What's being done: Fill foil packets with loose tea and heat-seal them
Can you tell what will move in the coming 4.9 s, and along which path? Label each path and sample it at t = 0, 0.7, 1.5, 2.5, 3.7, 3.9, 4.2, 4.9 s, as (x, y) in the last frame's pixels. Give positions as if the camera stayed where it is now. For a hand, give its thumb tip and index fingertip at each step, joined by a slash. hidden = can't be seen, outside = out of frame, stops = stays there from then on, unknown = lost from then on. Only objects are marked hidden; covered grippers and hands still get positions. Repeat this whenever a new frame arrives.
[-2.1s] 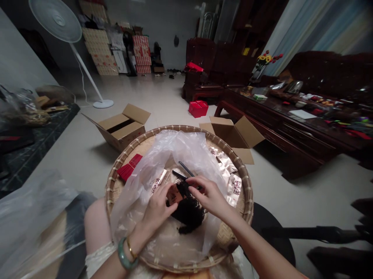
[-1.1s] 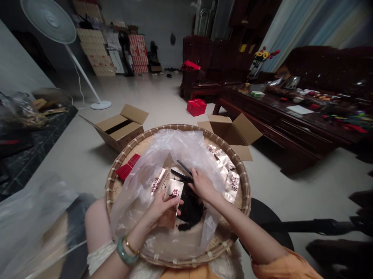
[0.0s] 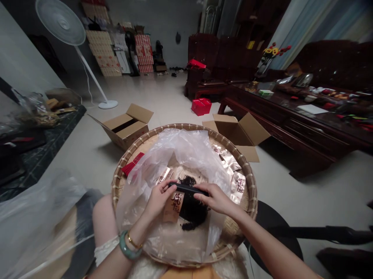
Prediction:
black handheld heat sealer: (189, 189) (189, 188) (188, 181) (194, 171) (196, 181) stops
rose-gold foil packet: (174, 205) (177, 206) (179, 202) (174, 200) (232, 175) stops
rose-gold foil packet: hidden hidden hidden hidden (167, 175) (166, 177) (183, 184) (177, 199)
left hand: (178, 186)/(177, 182) (185, 185)/(184, 181) (187, 204)/(186, 199) (178, 182)/(177, 179) (169, 184)/(167, 183) (167, 184)/(166, 184) (172, 183)/(177, 182) (175, 186)/(177, 185)
right hand: (194, 195)/(190, 192) (186, 192)/(183, 189) (186, 185)/(184, 184) (191, 176)/(192, 170) (201, 176)/(199, 173) (184, 186)/(181, 186) (192, 168)/(188, 166) (184, 185)/(179, 173)

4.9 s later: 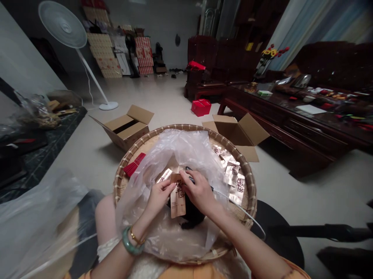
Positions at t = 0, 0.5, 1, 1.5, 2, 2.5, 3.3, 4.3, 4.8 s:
rose-gold foil packet: (178, 198) (177, 197) (179, 200) (177, 186) (180, 194) (182, 195) (185, 193) (170, 181) (174, 184)
dark loose tea leaves: (192, 214) (192, 214) (192, 214) (192, 214) (192, 214) (192, 214) (192, 214) (185, 203) (191, 190)
left hand: (176, 184)/(178, 184) (177, 184)/(179, 185) (180, 186)/(183, 182) (175, 185)/(176, 176) (183, 190)/(184, 184) (183, 197)/(186, 182) (179, 199)/(184, 183) (169, 187)/(169, 173) (171, 191)/(173, 176)
right hand: (185, 184)/(179, 172) (183, 185)/(180, 177) (184, 183)/(184, 175) (184, 186)/(184, 188) (182, 189)/(179, 189) (181, 192)/(179, 198) (192, 181)/(174, 192) (187, 217)/(174, 204) (194, 192)/(185, 185)

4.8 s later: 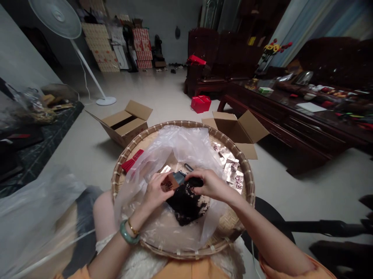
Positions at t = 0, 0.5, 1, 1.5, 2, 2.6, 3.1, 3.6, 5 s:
black handheld heat sealer: (190, 170) (190, 170) (190, 170) (190, 170) (189, 173) (185, 179) (188, 175) (184, 182) (187, 181)
rose-gold foil packet: (173, 181) (172, 185) (175, 188) (172, 189) (171, 194) (174, 197) (177, 190) (173, 200) (175, 202)
dark loose tea leaves: (190, 188) (183, 181) (190, 207) stops
left hand: (170, 188)/(172, 173) (174, 191)/(175, 175) (181, 189)/(174, 172) (178, 186)/(176, 178) (181, 190)/(178, 183) (185, 192)/(181, 183) (178, 196)/(178, 181) (175, 178)/(175, 175) (179, 174)/(180, 175)
right hand: (193, 189)/(184, 182) (184, 188)/(174, 172) (181, 189)/(178, 185) (189, 177)/(189, 178) (195, 181)/(195, 174) (190, 185)/(185, 181) (193, 181)/(188, 178) (186, 189)/(181, 182) (183, 186)/(178, 180)

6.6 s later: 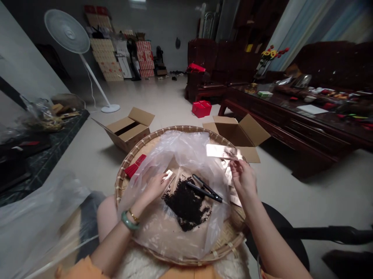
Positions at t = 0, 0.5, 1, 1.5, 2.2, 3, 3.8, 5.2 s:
rose-gold foil packet: (223, 152) (238, 190) stops
rose-gold foil packet: (168, 178) (168, 180) (182, 198) (177, 201) (175, 199) (178, 200) (178, 198) (185, 188)
left hand: (169, 178)/(169, 175) (168, 186)/(167, 178) (177, 192)/(183, 195) (176, 191)/(177, 189) (172, 191)/(173, 187) (178, 191)/(181, 186) (181, 191)/(180, 191) (183, 195)/(185, 182)
right hand: (234, 159)/(236, 161) (186, 181)/(186, 183) (187, 176)/(187, 166) (183, 187)/(181, 173) (186, 190)/(179, 180) (184, 194)/(184, 199) (183, 198)/(183, 204) (185, 182)/(177, 188)

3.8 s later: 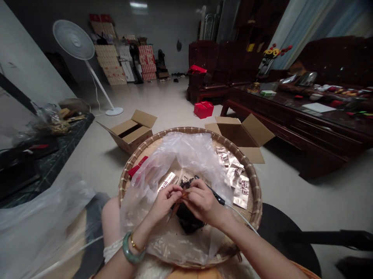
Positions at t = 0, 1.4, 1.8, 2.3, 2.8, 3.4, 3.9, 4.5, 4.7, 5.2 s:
rose-gold foil packet: (180, 199) (187, 189) (183, 190) (169, 183) (171, 184) (171, 186) (170, 191) stops
dark loose tea leaves: (189, 218) (189, 218) (189, 218) (186, 206) (188, 205) (189, 188) (173, 185) (183, 200) (185, 203) (179, 187)
left hand: (182, 192)/(182, 192) (185, 197)/(187, 183) (178, 196)/(182, 183) (172, 189)/(167, 177) (172, 190)/(168, 177) (171, 192)/(169, 180) (175, 193)/(172, 180) (174, 199)/(174, 186) (175, 195)/(173, 183) (174, 193)/(174, 180)
right hand: (184, 199)/(184, 205) (187, 183)/(179, 189) (188, 180)/(176, 192) (196, 225)/(185, 196) (185, 216)/(175, 210) (188, 196)/(184, 191) (177, 189)/(170, 180) unknown

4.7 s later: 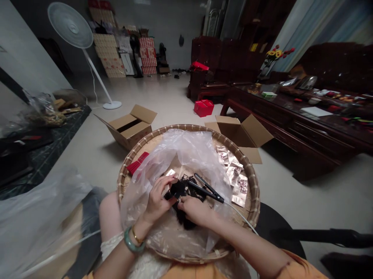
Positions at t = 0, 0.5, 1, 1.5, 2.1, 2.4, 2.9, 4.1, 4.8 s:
black handheld heat sealer: (206, 190) (206, 190) (206, 190) (202, 185) (199, 182) (200, 180) (190, 181) (187, 186) (186, 185)
rose-gold foil packet: (171, 188) (172, 188) (176, 187) (174, 193) (174, 197) (175, 195) (177, 200) (174, 207) (174, 206)
dark loose tea leaves: (185, 200) (185, 184) (196, 210) stops
left hand: (175, 192)/(174, 180) (174, 190)/(175, 177) (180, 191)/(172, 176) (184, 195)/(182, 189) (187, 195)/(182, 189) (185, 192)/(181, 187) (189, 196)/(186, 192) (180, 182)/(180, 181) (180, 182)/(180, 180)
right hand: (186, 212)/(180, 210) (187, 184)/(180, 179) (180, 189)/(180, 176) (188, 183)/(188, 181) (196, 188)/(196, 179) (203, 190)/(201, 179) (189, 188)/(186, 182) (183, 190)/(181, 189) (183, 190)/(181, 189)

